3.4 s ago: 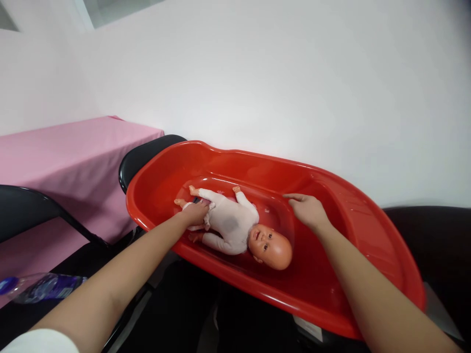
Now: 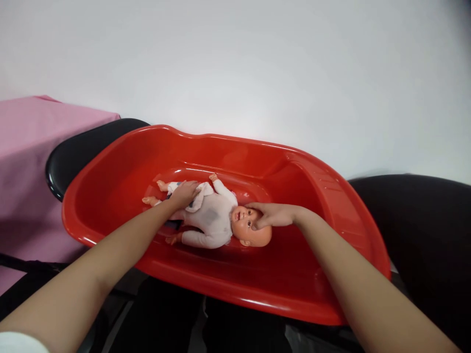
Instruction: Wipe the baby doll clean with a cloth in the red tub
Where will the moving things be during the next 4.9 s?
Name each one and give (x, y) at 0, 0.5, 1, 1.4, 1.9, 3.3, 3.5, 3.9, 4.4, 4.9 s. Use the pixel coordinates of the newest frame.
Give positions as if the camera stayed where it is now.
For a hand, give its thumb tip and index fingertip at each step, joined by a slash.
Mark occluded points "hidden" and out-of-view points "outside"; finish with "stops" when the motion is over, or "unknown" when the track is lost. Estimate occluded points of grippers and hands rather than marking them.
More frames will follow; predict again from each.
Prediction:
white patterned cloth: (189, 196) (195, 206) (201, 218) (178, 219) hidden (198, 208) (223, 223) (216, 224) (190, 228) (227, 217)
baby doll: (216, 217) (214, 219) (218, 219) (213, 217) (214, 217) (217, 201) (222, 200) (221, 201) (215, 202) (214, 197)
right hand: (254, 230)/(239, 212) (252, 229)/(239, 208) (251, 230)/(237, 209) (251, 230)/(236, 211) (251, 230)/(239, 208) (247, 219)/(244, 195) (248, 215)/(244, 195) (247, 214)/(245, 194) (246, 219)/(244, 197) (247, 219)/(243, 194)

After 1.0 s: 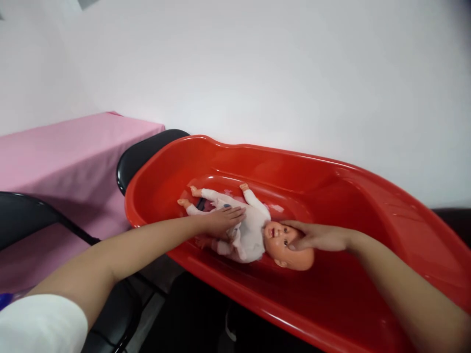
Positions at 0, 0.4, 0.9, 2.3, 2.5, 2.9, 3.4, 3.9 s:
white patterned cloth: (231, 226) (209, 223) hidden (228, 215) (255, 235) (246, 235) (220, 234) (259, 230)
baby doll: (249, 229) (244, 228) (246, 227) (248, 211) (254, 211) (252, 212) (247, 212) (247, 207)
left hand: (230, 238)/(246, 216) (207, 223)/(225, 212) unknown
right hand: (290, 248)/(271, 223) (290, 248)/(270, 225) (290, 249)/(274, 223) (283, 235)/(279, 209) (284, 231)/(280, 209) (283, 230)/(280, 208) (283, 235)/(280, 211) (283, 236)/(278, 208)

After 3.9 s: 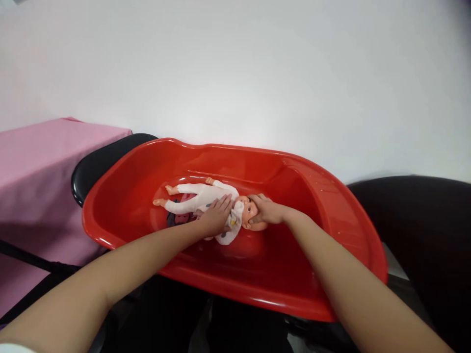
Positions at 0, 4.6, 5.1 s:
white patterned cloth: (229, 223) hidden (183, 199)

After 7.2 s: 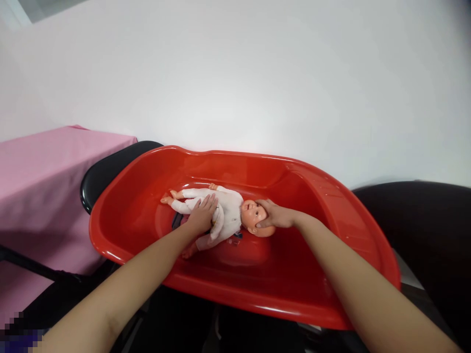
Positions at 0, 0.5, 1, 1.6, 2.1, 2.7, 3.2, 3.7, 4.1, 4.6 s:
white patterned cloth: (211, 218) (198, 211) (200, 201) (208, 208) (226, 212) (232, 241) (234, 237) (238, 227) (243, 239) (233, 212)
left hand: (210, 220)/(221, 203) (195, 214)/(196, 196) (198, 202)/(201, 186) (203, 205)/(204, 192) (221, 207)/(226, 200) (236, 250)/(235, 248) (237, 231)/(237, 232) (234, 216)/(236, 214) (239, 228)/(241, 227) (225, 205)/(230, 197)

